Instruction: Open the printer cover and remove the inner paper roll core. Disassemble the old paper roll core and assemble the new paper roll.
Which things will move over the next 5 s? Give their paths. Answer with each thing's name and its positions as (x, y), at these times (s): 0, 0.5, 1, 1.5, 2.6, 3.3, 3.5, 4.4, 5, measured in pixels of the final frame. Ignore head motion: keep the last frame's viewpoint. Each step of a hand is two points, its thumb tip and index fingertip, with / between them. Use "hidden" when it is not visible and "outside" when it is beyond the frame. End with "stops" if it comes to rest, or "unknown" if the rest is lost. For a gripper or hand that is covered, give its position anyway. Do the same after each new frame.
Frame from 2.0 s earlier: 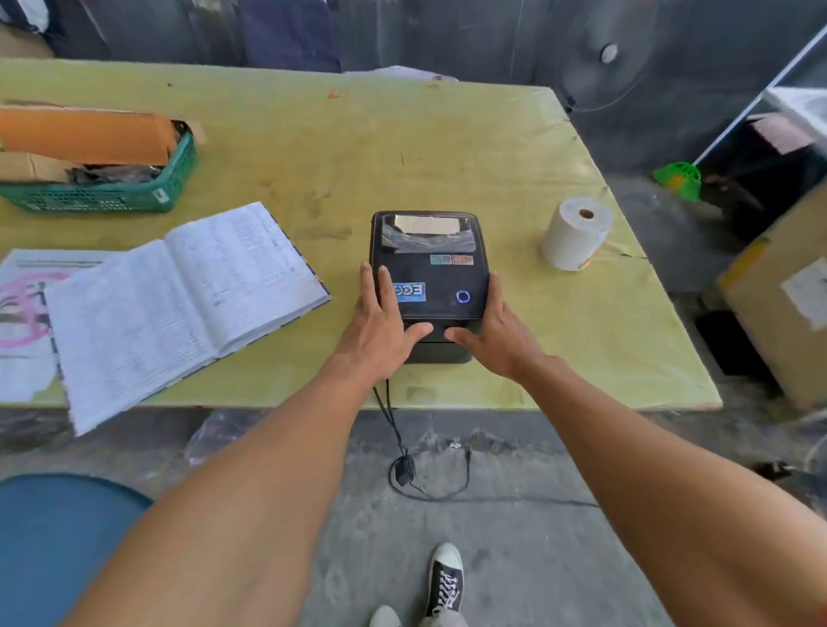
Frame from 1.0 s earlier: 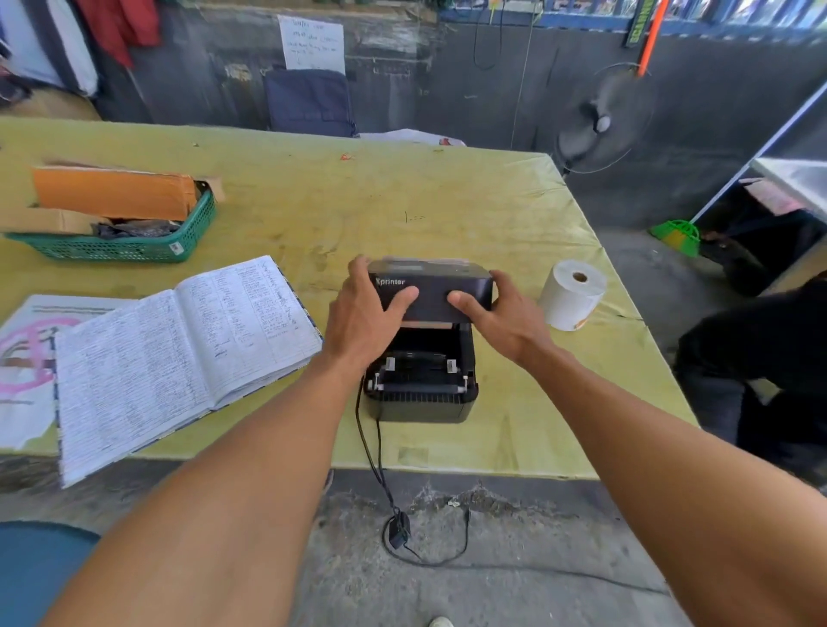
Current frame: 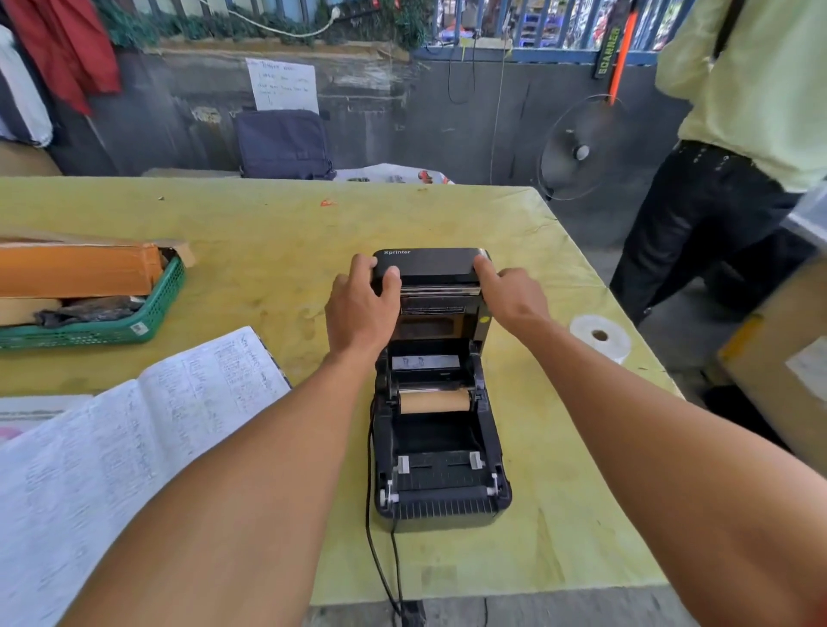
brown cardboard core: (434, 401) (434, 401) (436, 403) (452, 378) (606, 471) (608, 469) (589, 472) (593, 449) (620, 473)
black spindle rod: hidden hidden hidden hidden (608, 467) (602, 465) (650, 440) (622, 504) (622, 504)
black plastic roll guide: hidden (474, 401) (472, 398) (489, 373) (662, 484) (672, 507) stops
black plastic roll guide: hidden (398, 404) (400, 402) (411, 381) (566, 475) (568, 482) (550, 485) (550, 468) (553, 484)
left hand: (388, 267)/(375, 268) (366, 331)/(350, 309) (401, 403)/(401, 377) (423, 350)/(417, 357) (590, 461)/(558, 451) (591, 461)/(562, 458) (571, 461)/(545, 460) (563, 442)/(554, 448) (545, 462)/(556, 469)
right hand: (479, 254)/(489, 300) (514, 322)/(507, 321) (468, 408)/(470, 377) (487, 358)/(477, 367) (669, 492)/(681, 497) (632, 452)/(626, 461) (685, 420)/(670, 424) (619, 436)/(611, 453) (600, 438)/(602, 449)

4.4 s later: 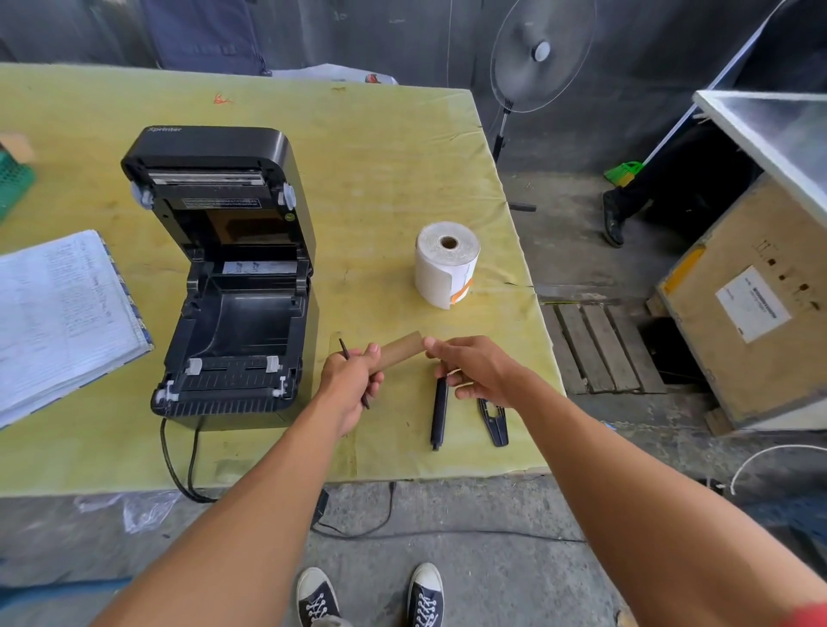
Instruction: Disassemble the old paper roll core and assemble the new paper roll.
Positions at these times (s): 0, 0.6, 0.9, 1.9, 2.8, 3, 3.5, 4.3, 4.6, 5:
brown cardboard core: (392, 353) (420, 377) (413, 395) stops
black plastic roll guide: (353, 371) (356, 387) (367, 399) (377, 402) stops
white paper roll: (446, 264) (446, 264) (446, 264) (446, 264) (446, 264) (445, 264) (450, 269) (380, 235) (372, 248) (376, 268)
orange tape strip: (459, 293) (459, 293) (459, 293) (459, 293) (459, 293) (458, 296) (436, 263) (393, 200) (386, 206) (392, 230)
left hand: (379, 348)/(371, 354) (363, 367)/(368, 374) (359, 391)/(363, 384) (356, 392)/(352, 385) (410, 280)/(420, 248) (426, 273)/(445, 238) (461, 278)/(445, 252) (362, 196)/(369, 225) (350, 214)/(367, 239) (350, 227)/(352, 264)
right hand: (424, 341)/(427, 360) (417, 345)/(423, 356) (407, 375)/(421, 368) (424, 370)/(425, 349) (458, 310)/(477, 304) (454, 307)/(473, 300) (454, 302)/(468, 296) (388, 201)/(400, 186) (379, 209)/(388, 199) (393, 227)/(391, 224)

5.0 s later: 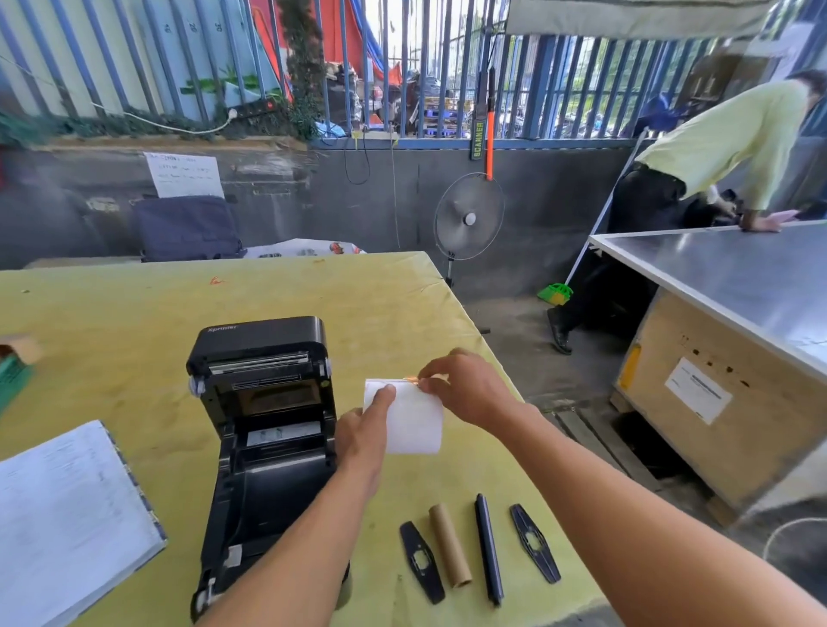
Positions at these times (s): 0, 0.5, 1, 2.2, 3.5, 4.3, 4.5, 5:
black spindle rod: (488, 549) (488, 549) (488, 549) (488, 549) (489, 400) (480, 364) (480, 379) (481, 387)
white paper roll: (404, 416) (422, 423) (429, 426) (429, 437) (408, 381) (418, 371) (427, 382) (431, 388)
orange tape strip: (413, 380) (449, 409) (476, 431) hidden (485, 447) stops
left hand: (389, 386)/(388, 417) (406, 394)/(407, 422) (421, 402)/(419, 423) (411, 406)/(410, 431) (389, 354)/(387, 376) (395, 336)/(388, 364) (404, 346)/(397, 376) (412, 351)/(401, 383)
right hand: (424, 381)/(419, 378) (469, 367)/(469, 376) (484, 438)/(482, 444) (443, 417)/(443, 440) (504, 381)/(512, 377) (502, 350)/(513, 346) (496, 367)/(504, 362) (475, 384)/(471, 383)

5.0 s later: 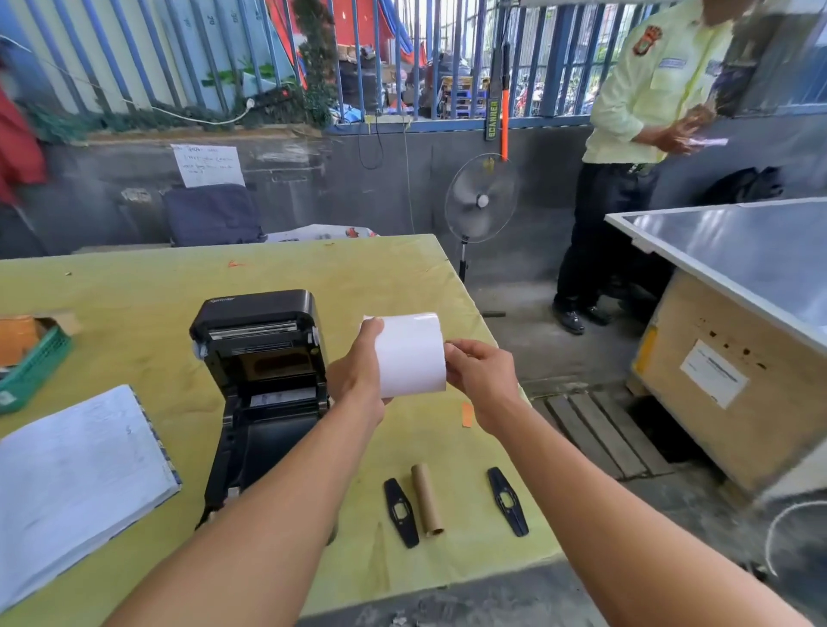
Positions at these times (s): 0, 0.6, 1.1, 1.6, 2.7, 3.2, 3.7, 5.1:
black spindle rod: (446, 352) (453, 379) (445, 377) (434, 371) hidden (392, 365) (406, 368) (400, 365)
black plastic roll guide: (508, 500) (509, 502) (466, 414) (433, 374) hidden hidden hidden hidden
black plastic roll guide: (401, 512) (401, 512) (401, 512) (401, 512) (401, 512) (401, 512) (394, 504) (400, 367)
white paper roll: (404, 354) (416, 383) (409, 380) (397, 376) (418, 379) (433, 364) (445, 367) (442, 361)
left hand: (381, 318)/(376, 348) (397, 352)/(392, 379) (391, 353)/(386, 378) (379, 347)/(374, 373) (401, 352)/(394, 377) (385, 454)/(379, 434) (392, 508)/(377, 498) (394, 375)/(390, 361)
right hand: (445, 350)/(443, 350) (495, 485)/(503, 471) (467, 415)/(470, 415) (449, 379)/(434, 375) (419, 349)/(435, 380) (439, 338)/(455, 365) (449, 339)/(465, 366) (447, 334)/(464, 360)

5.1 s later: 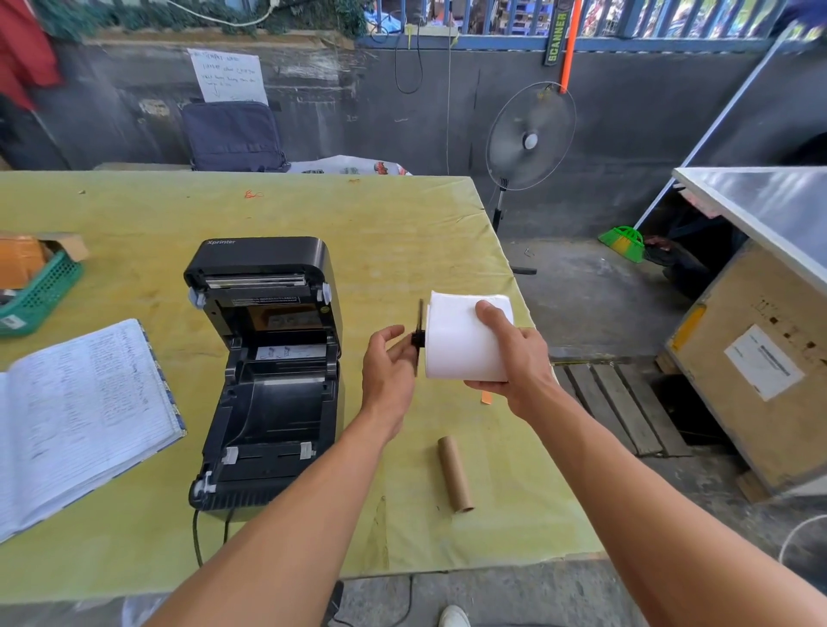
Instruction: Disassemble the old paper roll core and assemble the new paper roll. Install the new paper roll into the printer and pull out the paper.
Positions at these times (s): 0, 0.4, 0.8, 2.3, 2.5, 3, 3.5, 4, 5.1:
white paper roll: (468, 337) (468, 336) (470, 340) (288, 376) (263, 372) (249, 372) (262, 377) (273, 383) (273, 391)
left hand: (411, 347)/(408, 330) (414, 349)/(419, 323) (412, 342)/(420, 328) (250, 381)/(264, 388) (227, 378)/(241, 393) (217, 382)/(225, 390) (233, 386)/(243, 378) (244, 391)/(251, 379) (249, 387)/(250, 354)
right hand: (478, 308)/(493, 336) (479, 307)/(490, 335) (481, 311)/(494, 339) (300, 386)/(328, 361) (271, 386)/(304, 352) (250, 395)/(286, 360) (264, 400)/(298, 368) (273, 401)/(310, 372) (269, 396)/(293, 356)

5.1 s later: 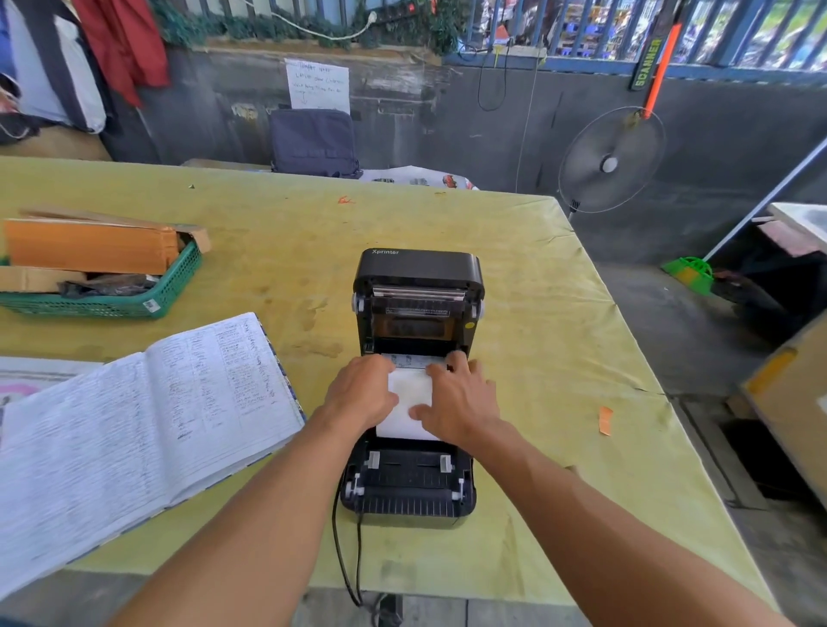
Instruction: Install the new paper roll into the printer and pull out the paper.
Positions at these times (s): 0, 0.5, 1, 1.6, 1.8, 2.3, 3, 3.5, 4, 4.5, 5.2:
left hand: (390, 396)/(388, 363) (393, 416)/(391, 386) (382, 433)/(395, 392) (386, 443)/(397, 402) (377, 446)/(384, 438) (395, 455)/(385, 459) (381, 446)/(381, 460) (379, 449)/(382, 460) (387, 449)/(381, 461) (385, 452)/(387, 461) (362, 477)/(366, 492)
right hand: (412, 407)/(431, 368) (417, 418)/(426, 382) (443, 446)/(433, 416) (457, 465)/(447, 461) (454, 467)/(445, 466) (441, 470)/(433, 469) (434, 460)/(428, 461) (438, 457)/(428, 459) (431, 465)/(432, 467) (432, 454)/(427, 456) (443, 485)/(434, 488)

